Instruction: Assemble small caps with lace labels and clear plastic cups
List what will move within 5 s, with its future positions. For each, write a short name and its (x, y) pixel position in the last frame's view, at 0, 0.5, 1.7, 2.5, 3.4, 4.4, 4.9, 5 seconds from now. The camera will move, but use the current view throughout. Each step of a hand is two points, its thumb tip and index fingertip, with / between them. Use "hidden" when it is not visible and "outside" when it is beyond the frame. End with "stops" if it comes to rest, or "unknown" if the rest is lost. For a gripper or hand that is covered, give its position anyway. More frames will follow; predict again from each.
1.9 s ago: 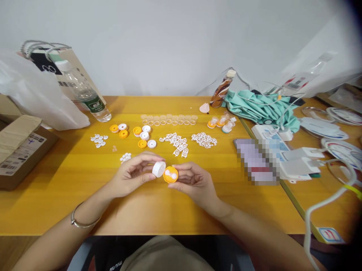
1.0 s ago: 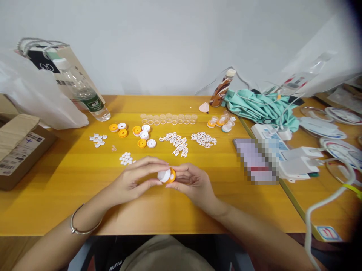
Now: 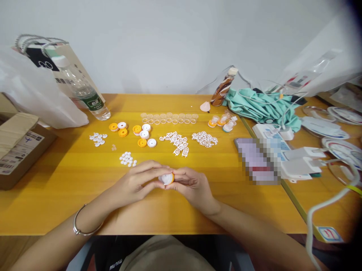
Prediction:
white round cap: (166, 179) (164, 173) stops
small white lace label: hidden hidden hidden (213, 142) (165, 175) (170, 172) (167, 176) (168, 175)
left hand: (160, 183)/(172, 172) (163, 178)/(172, 167) (163, 182)/(165, 157) (163, 188)/(162, 157) (163, 161)/(163, 161) (159, 155)/(162, 156) (162, 175)/(172, 173) (163, 176)/(174, 176)
right hand: (167, 188)/(169, 175) (168, 176)/(165, 167) (186, 152)/(184, 148) (212, 144)/(214, 145) (168, 176)/(169, 174) (171, 171)/(174, 169) (172, 175)/(174, 171) (172, 175)/(175, 171)

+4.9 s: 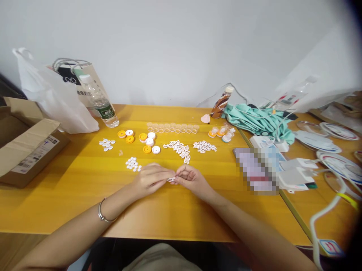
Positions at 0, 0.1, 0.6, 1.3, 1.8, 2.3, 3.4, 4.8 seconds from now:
small white lace label: (171, 180) (172, 179) (175, 173) (174, 175) (174, 175) (174, 173) (174, 175) (174, 170)
left hand: (166, 178)/(176, 177) (168, 180)/(177, 179) (169, 181)/(178, 176) (169, 178)/(173, 164) (169, 178)/(174, 168) (171, 177)/(171, 166) (172, 174)/(171, 175) (166, 149)/(167, 149)

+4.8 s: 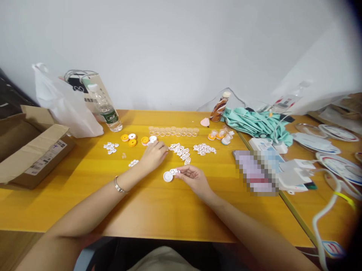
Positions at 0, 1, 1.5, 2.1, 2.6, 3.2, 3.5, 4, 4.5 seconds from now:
small white lace label: (168, 148) (163, 158) (164, 162) (170, 169) (171, 172) (173, 173) (173, 172) (172, 173) (171, 170)
left hand: (166, 152)/(168, 152) (163, 158)/(160, 159) (164, 164)/(164, 154) (168, 173)/(172, 166) (169, 175)/(175, 168) (172, 178)/(176, 170) (173, 174)/(173, 171) (173, 175)/(173, 173) (172, 174)/(174, 164)
right hand: (176, 175)/(177, 170) (177, 174)/(178, 168) (177, 174)/(178, 169) (177, 176)/(180, 173) (177, 177)/(180, 174) (175, 175)/(180, 173) (175, 175)/(177, 172) (175, 177)/(174, 180) (176, 173)/(173, 178)

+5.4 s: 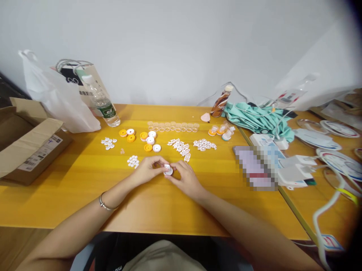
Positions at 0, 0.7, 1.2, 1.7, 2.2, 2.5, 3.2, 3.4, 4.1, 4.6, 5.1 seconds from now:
white round cap: (169, 171) (169, 169) (169, 169) (170, 169) (169, 170) (169, 169) (170, 170) (169, 170) (169, 165) (170, 161) (180, 156)
small white lace label: (167, 166) (168, 166) (168, 164) (170, 167) (169, 167) (168, 166) (169, 168) (169, 167) (167, 159) (169, 156) (179, 150)
small white lace label: (167, 166) (168, 166) (168, 164) (170, 167) (169, 167) (168, 166) (169, 168) (169, 167) (167, 159) (169, 156) (179, 150)
left hand: (168, 168)/(168, 166) (168, 168)/(170, 166) (167, 166)/(168, 165) (169, 167)/(172, 166) (168, 168)/(171, 168) (167, 166)/(170, 165) (168, 169)/(169, 169) (168, 168)/(169, 168) (166, 162)/(169, 156) (162, 155)/(164, 143) (154, 127)/(153, 122)
right hand: (167, 176)/(168, 169) (168, 173)/(168, 166) (168, 173)/(168, 166) (168, 173)/(168, 167) (168, 173)/(168, 168) (168, 174)/(168, 167) (167, 174)/(167, 166) (167, 174)/(167, 165) (167, 170)/(164, 161) (168, 166)/(170, 157) (178, 161)/(180, 149)

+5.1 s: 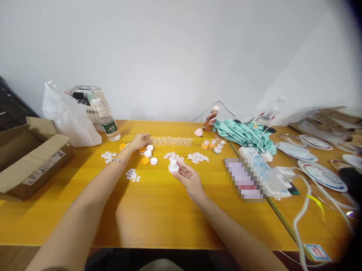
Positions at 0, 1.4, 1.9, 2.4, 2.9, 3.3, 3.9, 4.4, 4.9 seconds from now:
white round cap: (174, 168) (173, 174) (174, 175) (171, 174) (170, 174) (168, 177) (167, 177) (173, 173) (170, 174)
small white lace label: (174, 163) (172, 169) (172, 170) (170, 169) (170, 170) (168, 173) (167, 175) (174, 169) (170, 170)
small white lace label: (174, 163) (172, 169) (172, 170) (170, 169) (170, 170) (168, 173) (167, 175) (174, 169) (170, 170)
clear plastic cup: (151, 140) (171, 166) (171, 168) (170, 168) (169, 169) (167, 171) (159, 166) (158, 175) (158, 175)
left hand: (151, 141)/(151, 137) (171, 171)/(170, 165) (173, 173)/(170, 168) (170, 169)/(170, 163) (170, 172)/(169, 166) (167, 178)/(169, 171) (164, 170)/(163, 162) (162, 182)/(163, 176) (167, 178)/(170, 172)
right hand: (173, 173)/(174, 162) (171, 179)/(175, 173) (171, 179)/(176, 174) (171, 177)/(173, 171) (170, 178)/(173, 170) (166, 183)/(166, 175) (166, 181)/(167, 173) (172, 176)/(171, 171) (170, 179)/(169, 170)

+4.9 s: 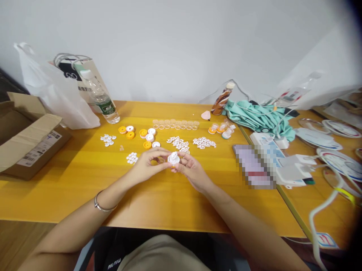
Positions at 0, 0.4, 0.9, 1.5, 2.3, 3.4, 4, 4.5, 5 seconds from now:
white round cap: (174, 160) (173, 160) (172, 160) (170, 163) (172, 162) (170, 162) (173, 161) (173, 161) (180, 154)
small white lace label: (174, 156) (172, 154) (170, 157) (168, 161) (172, 156) (169, 159) (173, 159) (170, 160) (173, 179)
small white lace label: (174, 156) (172, 154) (170, 157) (168, 161) (172, 156) (169, 159) (173, 159) (170, 160) (173, 179)
left hand: (171, 164)/(174, 158) (170, 163)/(172, 157) (170, 164)/(174, 159) (169, 169)/(171, 166) (171, 164)/(173, 162) (172, 166)/(174, 159) (172, 166)/(176, 155) (172, 163)/(172, 158) (173, 182)/(174, 184)
right hand: (174, 165)/(173, 155) (175, 166)/(174, 158) (174, 168)/(176, 160) (174, 167)/(171, 163) (177, 160)/(171, 161) (175, 165)/(171, 157) (177, 161)/(174, 159) (176, 163)/(175, 162) (183, 155)/(182, 154)

